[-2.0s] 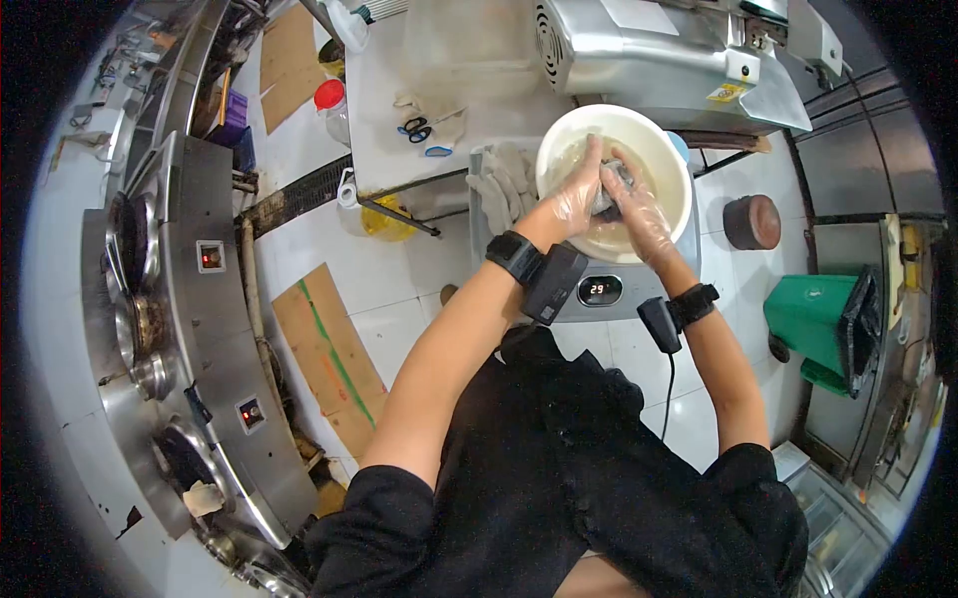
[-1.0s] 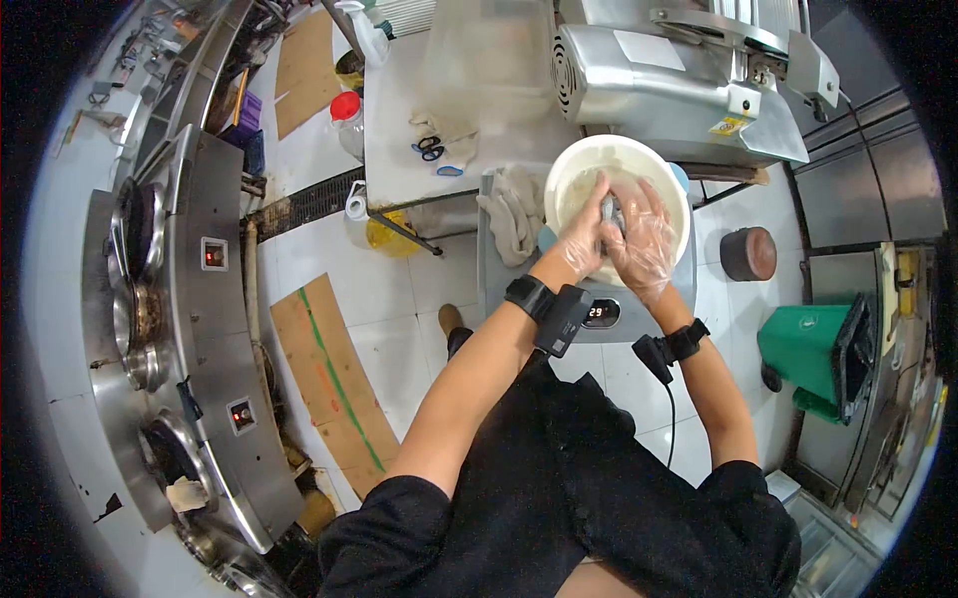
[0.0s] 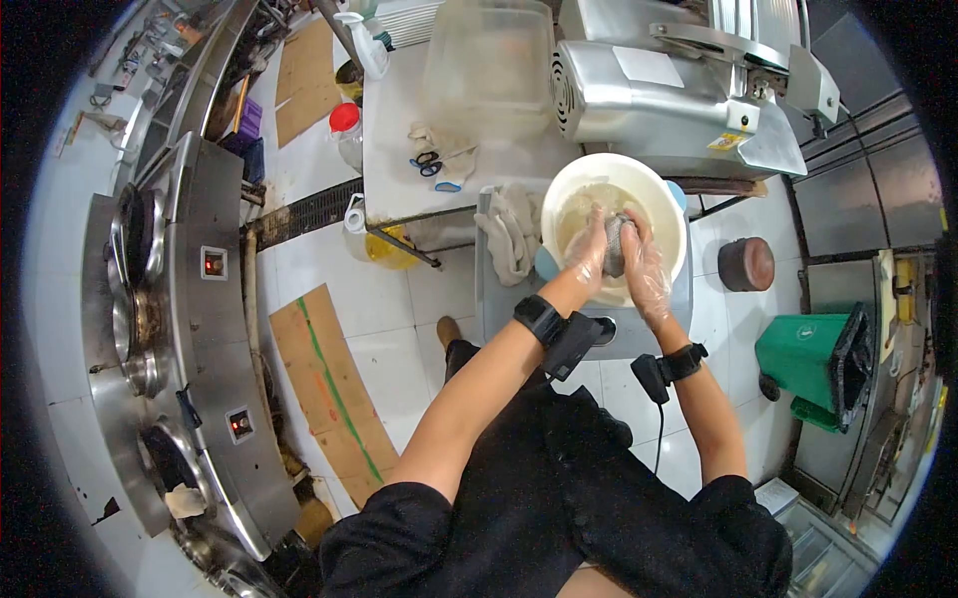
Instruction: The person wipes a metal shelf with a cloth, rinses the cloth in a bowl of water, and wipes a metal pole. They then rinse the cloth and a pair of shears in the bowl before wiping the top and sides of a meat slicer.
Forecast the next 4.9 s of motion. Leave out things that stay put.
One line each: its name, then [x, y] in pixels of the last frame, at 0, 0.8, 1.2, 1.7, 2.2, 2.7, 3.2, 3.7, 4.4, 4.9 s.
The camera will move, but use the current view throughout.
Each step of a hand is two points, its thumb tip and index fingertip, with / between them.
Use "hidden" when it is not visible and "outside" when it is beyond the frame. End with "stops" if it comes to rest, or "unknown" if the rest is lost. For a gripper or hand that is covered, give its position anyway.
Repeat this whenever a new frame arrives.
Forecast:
gray mesh scrubbing cloth: [615, 244] [448, 228] [469, 249] [470, 230] [466, 209] [467, 211] [464, 198] [470, 203] [464, 263] [464, 248]
off-white towel: [509, 232] [509, 232] [502, 214] [504, 204] [501, 206] [505, 206] [501, 204] [499, 201] [500, 209] [494, 211]
left hand: [593, 202]/[613, 223] [452, 225]/[439, 212] [472, 258]/[465, 244] [472, 242]/[470, 226] [470, 224]/[468, 210] [470, 221]/[468, 206] [473, 207]/[473, 195] [472, 213]/[473, 199] [471, 276]/[469, 256] [466, 262]/[466, 245]
right hand: [622, 233]/[626, 215] [525, 239]/[525, 210] [484, 258]/[478, 225] [488, 249]/[478, 221] [489, 233]/[488, 203] [485, 232]/[494, 196] [483, 225]/[493, 196] [483, 223]/[489, 194] [481, 225]/[489, 196] [479, 228]/[483, 200]

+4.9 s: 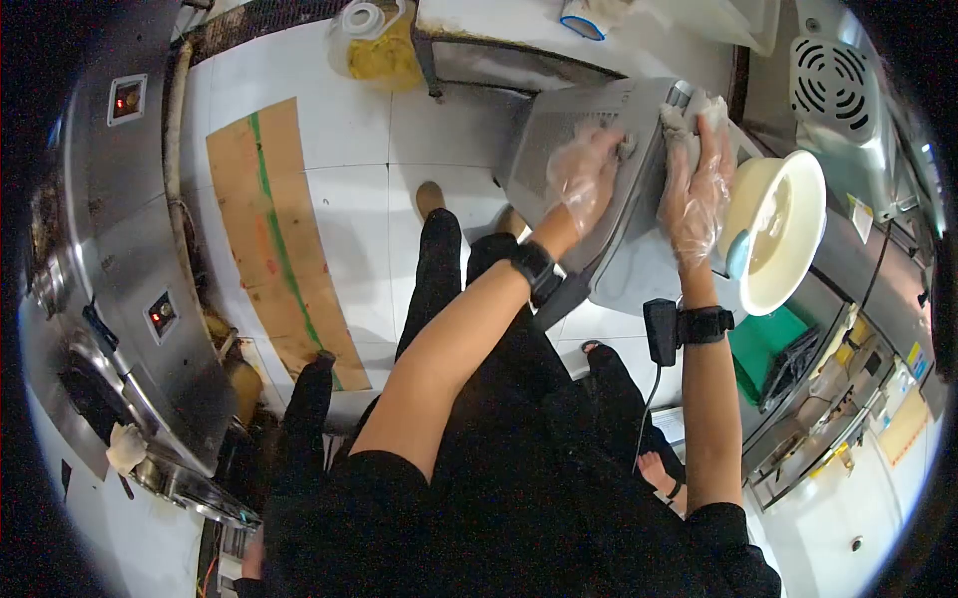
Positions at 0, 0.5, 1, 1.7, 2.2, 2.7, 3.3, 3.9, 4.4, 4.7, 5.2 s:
gray mesh scrubbing cloth: [614, 142] [596, 206] [599, 165] [587, 228] [608, 133] [603, 108] [577, 226] [609, 191] outside outside outside
off-white towel: [692, 127] [684, 147] [684, 142] [681, 145] [683, 146] [680, 148] [679, 144] [682, 147] [681, 156] [619, 167] [614, 127]
left hand: [608, 163]/[619, 140] [600, 217]/[609, 194] [615, 195]/[628, 164] [596, 256]/[603, 227] [596, 126]/[610, 106] [611, 109]/[605, 87] [591, 257]/[596, 229] [611, 214]/[625, 180] [576, 20]/outside [654, 231]/[624, 138] [626, 175]/[634, 118]
right hand: [679, 147]/[706, 116] [669, 171]/[692, 134] [670, 165]/[694, 128] [671, 164]/[694, 127] [668, 168]/[700, 128] [662, 170]/[703, 131] [665, 169]/[699, 131] [663, 175]/[717, 137] [686, 209]/[732, 164] [672, 216]/[689, 180] [646, 260]/[678, 220]

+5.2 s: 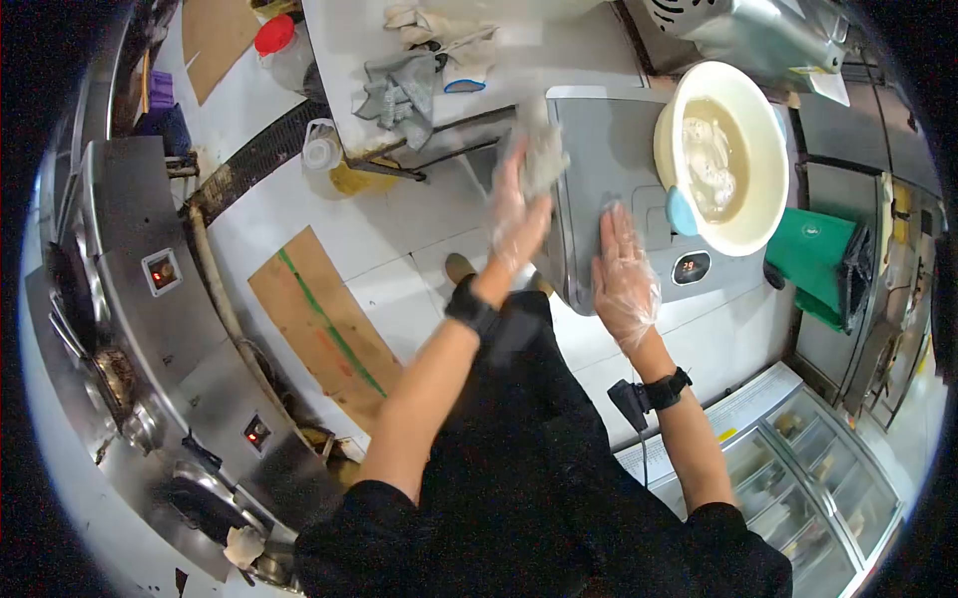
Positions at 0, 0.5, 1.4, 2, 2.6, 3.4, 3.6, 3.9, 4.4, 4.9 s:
gray mesh scrubbing cloth: [400, 94] [400, 94] [400, 94] [413, 78] [487, 40] [771, 176] [758, 149] [765, 183] [735, 181] [608, 89]
off-white towel: [539, 151] [542, 119] [634, 263] [621, 236] stops
left hand: [543, 199]/[524, 147] [551, 191]/[565, 134] [658, 349]/[670, 291] [414, 100]/[399, 89] [449, 48]/[451, 35] [807, 190]/[762, 127] [788, 158]/[732, 113] [784, 181]/[735, 147] [755, 158]/[750, 167] [613, 106]/[619, 77]
right hand: [600, 260]/[608, 211] [656, 279]/[649, 244] [648, 321]/[630, 286] [664, 265]/[686, 238] [741, 203]/[735, 167] [795, 178]/[769, 151] [788, 174]/[764, 149] [792, 189]/[770, 161] [732, 186]/[740, 158] [777, 205]/[770, 178]

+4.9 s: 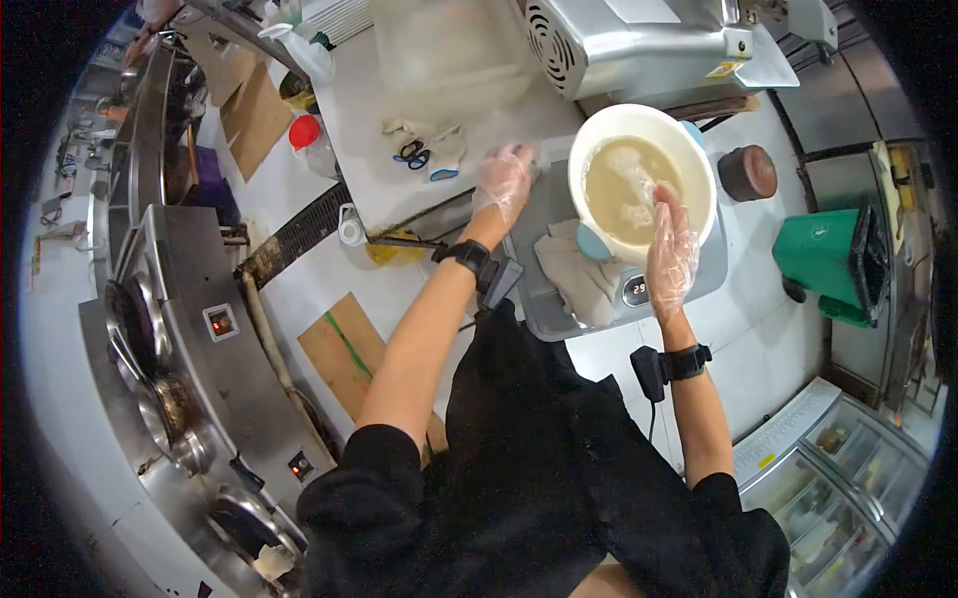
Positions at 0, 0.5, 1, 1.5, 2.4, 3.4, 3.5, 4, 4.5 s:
gray mesh scrubbing cloth: [522, 161] [522, 178] [499, 206] [393, 197] [462, 194] [565, 206] [533, 211] [478, 238] [581, 201]
off-white towel: [576, 272] [576, 272] [572, 263] [500, 161] [612, 322] [716, 246] [716, 246] [716, 246] [689, 221]
cream plastic basin with blue handles: [642, 182] [642, 182] [642, 182] [642, 182] [642, 182] [592, 196] [569, 201] [522, 216] [547, 221]
left hand: [530, 173]/[531, 150] [519, 202]/[536, 186] [505, 226]/[529, 213] [419, 193]/[422, 182] [466, 183]/[468, 172] [519, 182]/[512, 177] [490, 189]/[481, 184] [438, 221]/[433, 213] [517, 183]/[498, 165]
right hand: [663, 210]/[661, 190] [608, 258]/[605, 232] [576, 302]/[574, 253] [510, 197]/[500, 155] [630, 344]/[612, 324] [656, 234]/[652, 233] [638, 236]/[632, 237] [647, 243]/[655, 228] [671, 241]/[667, 209]

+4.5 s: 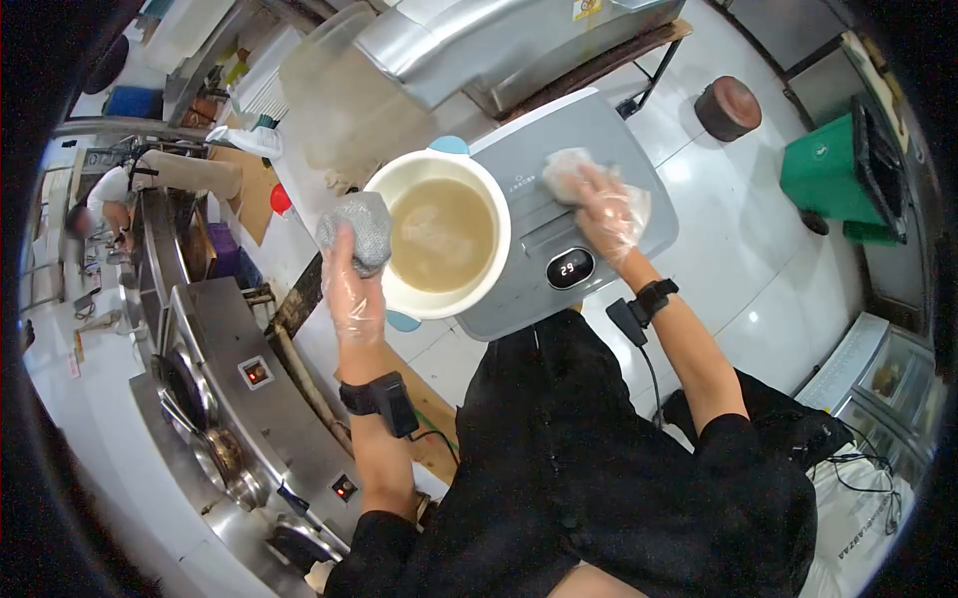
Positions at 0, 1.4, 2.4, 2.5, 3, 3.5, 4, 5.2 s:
gray mesh scrubbing cloth: [356, 230] [416, 227] [422, 201] [418, 209] [398, 242] [416, 250] [435, 237] [383, 31]
off-white towel: [590, 182] [594, 131] [654, 199] [660, 217] [530, 297] [547, 259] [600, 184] [600, 184]
cream plastic basin with blue handles: [430, 233] [430, 233] [430, 233] [430, 233] [430, 233] [430, 233] [429, 232] [504, 190]
left hand: [339, 227]/[344, 211] [402, 219]/[393, 213] [409, 194]/[405, 182] [406, 200]/[402, 187] [386, 238]/[383, 222] [406, 243]/[402, 226] [424, 227]/[415, 219] [401, 50]/[378, 30]
right hand: [585, 209]/[563, 178] [608, 160]/[586, 135] [659, 238]/[644, 200] [660, 258]/[649, 219] [549, 327]/[519, 305] [567, 292]/[537, 267] [476, 217]/[497, 219] [589, 139]/[588, 138]

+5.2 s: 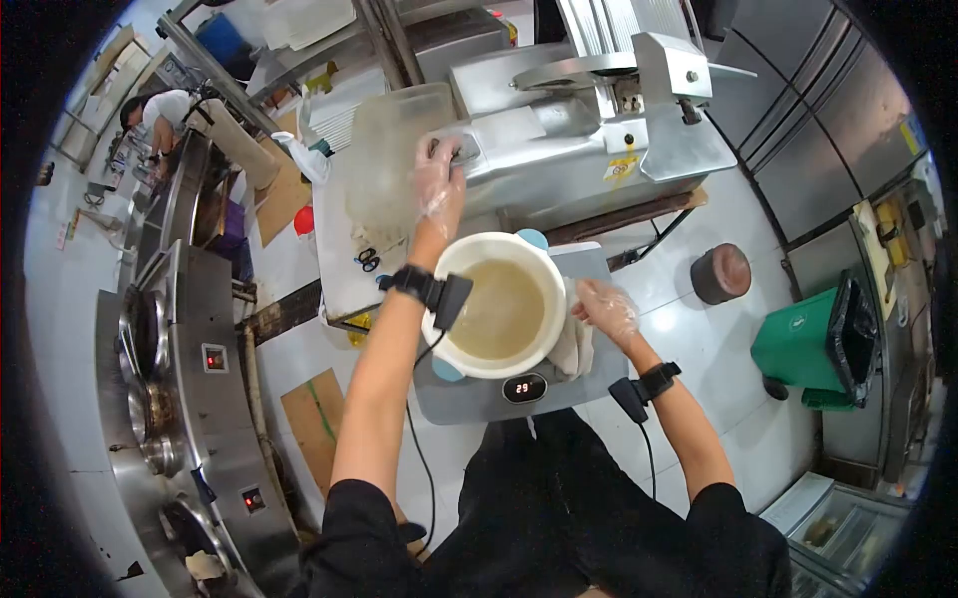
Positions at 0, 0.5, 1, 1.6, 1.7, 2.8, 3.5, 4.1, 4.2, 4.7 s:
gray mesh scrubbing cloth: [457, 147] [544, 123] [556, 105] [572, 107] [571, 113] [595, 134] [569, 106] [572, 110] [535, 123] [570, 144]
left hand: [463, 169]/[453, 144] [533, 144]/[547, 127] [552, 125]/[561, 109] [576, 133]/[586, 116] [568, 143]/[587, 127] [554, 176]/[558, 132] [463, 136]/[454, 121] stops
right hand: [575, 290]/[575, 287] [617, 195]/[614, 190] [629, 194]/[624, 187] [652, 213]/[644, 204] [651, 214]/[643, 204] [588, 149]/[602, 125] [556, 122]/[551, 104] [556, 126]/[553, 113] [523, 139]/[523, 127] [559, 169]/[534, 150]

